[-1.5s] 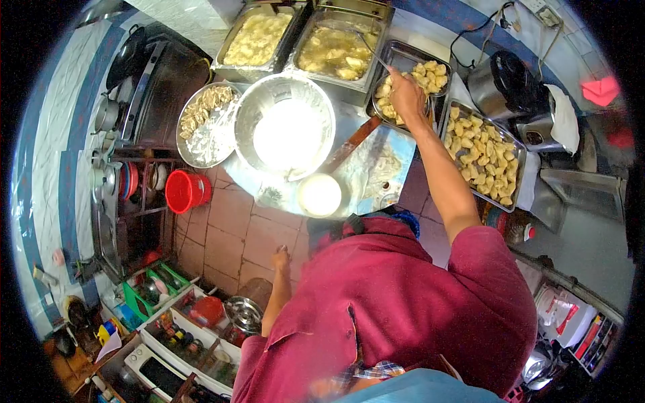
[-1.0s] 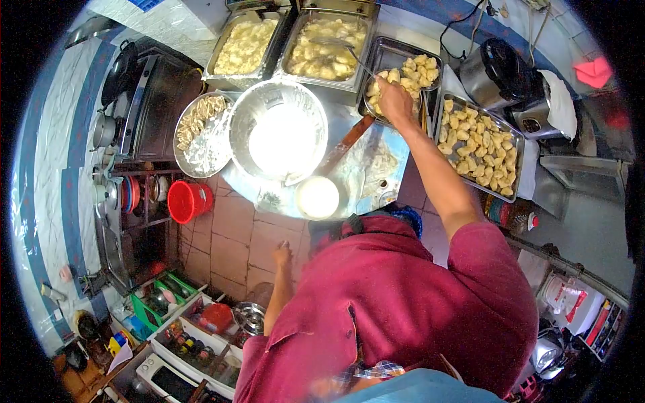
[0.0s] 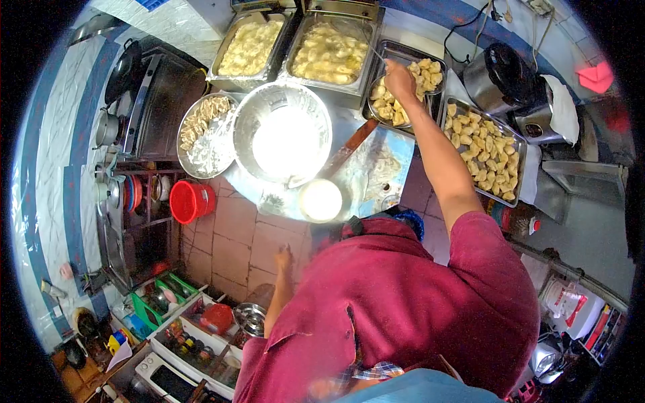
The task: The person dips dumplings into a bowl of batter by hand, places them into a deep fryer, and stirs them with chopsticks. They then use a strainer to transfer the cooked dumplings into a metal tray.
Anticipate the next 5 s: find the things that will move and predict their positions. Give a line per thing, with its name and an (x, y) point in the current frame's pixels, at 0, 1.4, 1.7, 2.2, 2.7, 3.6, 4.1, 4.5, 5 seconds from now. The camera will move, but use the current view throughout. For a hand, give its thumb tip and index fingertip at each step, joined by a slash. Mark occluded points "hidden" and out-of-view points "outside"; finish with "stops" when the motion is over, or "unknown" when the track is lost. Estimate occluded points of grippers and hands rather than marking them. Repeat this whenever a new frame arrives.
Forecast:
metal mesh skimmer: (358, 36) (348, 41) (353, 45) (351, 47) (346, 41) (352, 45) stops
metal spoon: (291, 180) (291, 180) (291, 181) hidden hidden (316, 37) stops
left hand: (289, 243)/(286, 243) (286, 185)/(277, 181) (286, 184)/(279, 182) (283, 177)/(282, 177) (253, 180)/(255, 173) (300, 41)/(299, 42) (302, 46)/(302, 45) (300, 48)/(302, 45) (304, 43)/(304, 43)
right hand: (387, 70)/(383, 61) (381, 76)/(382, 71) (378, 75)/(380, 72) (378, 75)/(379, 71) (375, 73)/(377, 70) (386, 80)/(384, 78) stops

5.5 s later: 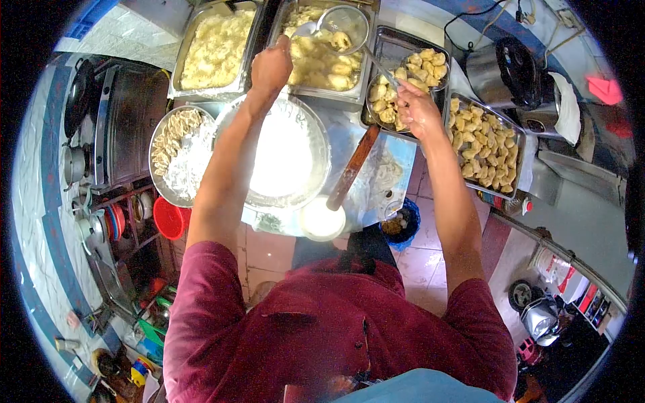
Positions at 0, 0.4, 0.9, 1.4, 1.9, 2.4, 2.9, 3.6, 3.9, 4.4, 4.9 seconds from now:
metal mesh skimmer: (355, 40) (355, 42) (366, 44) (365, 53) (362, 65) (363, 45) (337, 48) (301, 64) stops
metal spoon: (301, 31) (298, 51) (281, 103) (278, 204) hidden hidden hidden hidden hidden (302, 185) (263, 184)
single fried dumpling: (341, 40) (338, 44) (351, 46) (348, 58) (346, 70) (344, 47) (264, 141) (183, 211) (177, 217) (177, 202) (178, 195)
left hand: (285, 47)/(284, 46) (281, 70)/(278, 70) (263, 127)/(262, 126) (278, 218)/(273, 220) (332, 79)/(348, 54) (346, 55)/(346, 38) (267, 146)/(259, 134) (184, 214)/(179, 201) (183, 220)/(168, 208) (182, 205)/(173, 194) (173, 194)/(171, 186)
right hand: (398, 89)/(397, 81) (404, 89)/(403, 81) (414, 94)/(415, 85) (425, 103)/(422, 95) (422, 112)/(417, 101) (415, 97)/(414, 86) (378, 107)/(379, 91) (273, 204)/(287, 201) (267, 204)/(280, 201) (307, 192)/(313, 190) (269, 200)/(274, 199)

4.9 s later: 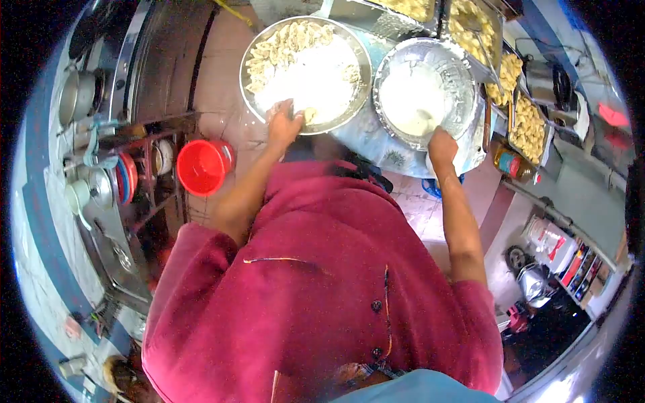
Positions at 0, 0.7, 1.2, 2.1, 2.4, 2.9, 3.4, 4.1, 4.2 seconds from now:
metal spoon: (428, 120) (358, 69) (324, 95) (340, 106) (341, 109) (333, 117) (327, 118) stops
left hand: (300, 113)/(293, 102) (292, 109)/(290, 107) (290, 121)/(289, 112) (312, 118)/(310, 109) (309, 119)/(309, 111) (306, 116)/(306, 111) (306, 113)/(304, 110) (306, 113)/(298, 111) (306, 113)/(296, 110)
right hand: (438, 135)/(437, 136) (369, 79)/(369, 80) (334, 86)/(336, 88) (360, 98)/(363, 101) (362, 105)/(364, 106) (353, 113)/(355, 114) (331, 128)/(335, 130) (326, 136)/(328, 131) (325, 136)/(328, 129)

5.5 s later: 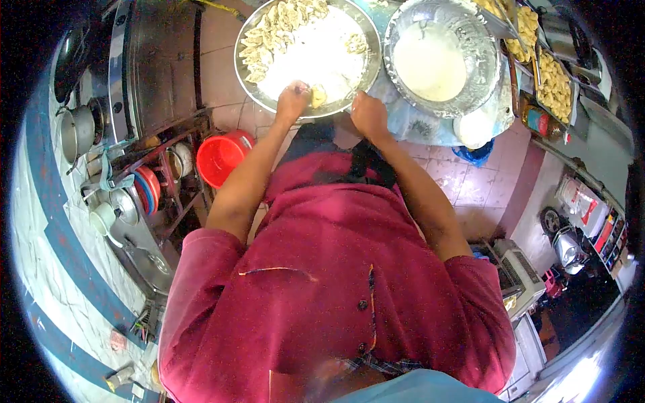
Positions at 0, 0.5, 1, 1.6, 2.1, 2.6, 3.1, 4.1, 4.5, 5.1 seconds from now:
metal spoon: (348, 86) (336, 94) (337, 99) (339, 94) (332, 96) (325, 88) (322, 92) (362, 80) (449, 97) (462, 90)
single fried dumpling: (317, 97) (318, 99) (318, 99) (308, 96) (303, 93) (304, 96) (304, 94) (323, 87) (399, 73) (439, 80)
left hand: (307, 91)/(303, 88) (318, 93)/(314, 88) (317, 108)/(313, 91) (312, 105)/(306, 80) (307, 95)/(293, 82) (303, 93)/(296, 88) (306, 93)/(296, 88) (325, 95)/(318, 78) (397, 82)/(400, 62) (439, 86)/(439, 71)
right hand: (354, 102)/(357, 101) (348, 107)/(351, 107) (347, 113)/(350, 117) (348, 109)/(351, 110) (344, 113)/(346, 115) (334, 101)/(336, 101) (335, 102)/(336, 104) (379, 102)/(379, 101) (456, 114)/(456, 118) (472, 104)/(468, 104)

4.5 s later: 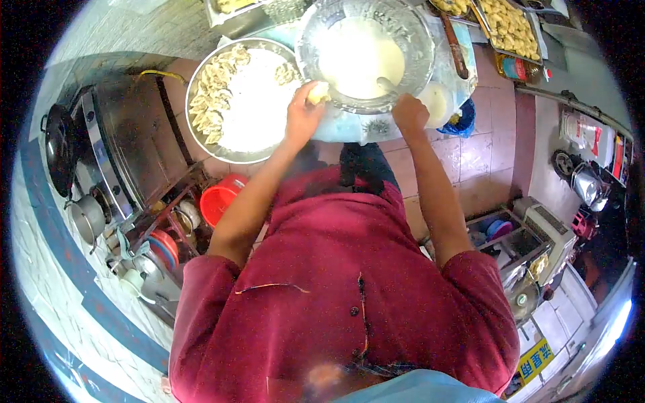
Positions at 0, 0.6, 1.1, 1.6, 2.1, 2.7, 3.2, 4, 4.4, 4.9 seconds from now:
metal spoon: (389, 88) (400, 75) (407, 66) (400, 82) (410, 80) (427, 75) (425, 76) (421, 77) hidden hidden
single fried dumpling: (319, 93) (366, 78) (376, 74) (379, 69) (377, 78) (376, 68) (389, 43) hidden hidden hidden
left hand: (321, 102)/(316, 81) (369, 84)/(363, 69) (382, 75)/(377, 62) (371, 63)/(374, 60) (371, 69)/(375, 64) (386, 70)/(378, 56) (396, 49)/(389, 34) outside (365, 30)/(342, 14) (430, 116)/(427, 113)
right hand: (400, 102)/(403, 106) (413, 85)/(411, 87) (422, 81)/(423, 82) (420, 95)/(420, 95) (429, 83)/(430, 83) (443, 73)/(441, 66) (453, 65)/(450, 56) (442, 102)/(440, 98) (402, 99)/(401, 90) (452, 111)/(451, 108)

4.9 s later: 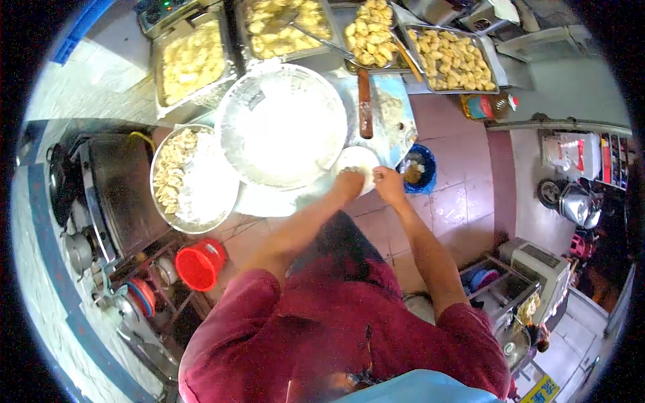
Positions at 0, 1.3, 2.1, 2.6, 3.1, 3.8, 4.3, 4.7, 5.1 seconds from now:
metal mesh skimmer: (294, 24) (294, 24) (294, 24) (294, 24) (294, 24) (294, 24) (294, 24) (294, 24) (350, 1)
large wire strainer with wooden handle: (365, 66) (365, 66) (367, 64) (380, 49) (414, 35) (464, 40) (471, 28) (398, 28) (292, 57)
metal-handled wire strainer: (387, 26) (395, 26) (456, 45) (493, 60) (451, 48) (381, 39) stops
left hand: (355, 182)/(354, 179) (345, 121)/(352, 126) (381, 104)/(380, 111) (403, 93)/(402, 102) (443, 74)/(436, 81) (470, 59)/(463, 53) (472, 57)/(467, 50) (437, 88)/(434, 92) (385, 129)/(381, 132)
right hand: (374, 173)/(374, 170) (409, 54)/(415, 53) (466, 74)/(470, 76) (496, 91)/(499, 92) (411, 77)/(410, 75) (448, 120)/(446, 112) (455, 117)/(454, 110) (436, 85)/(433, 81) (347, 49)/(342, 33)

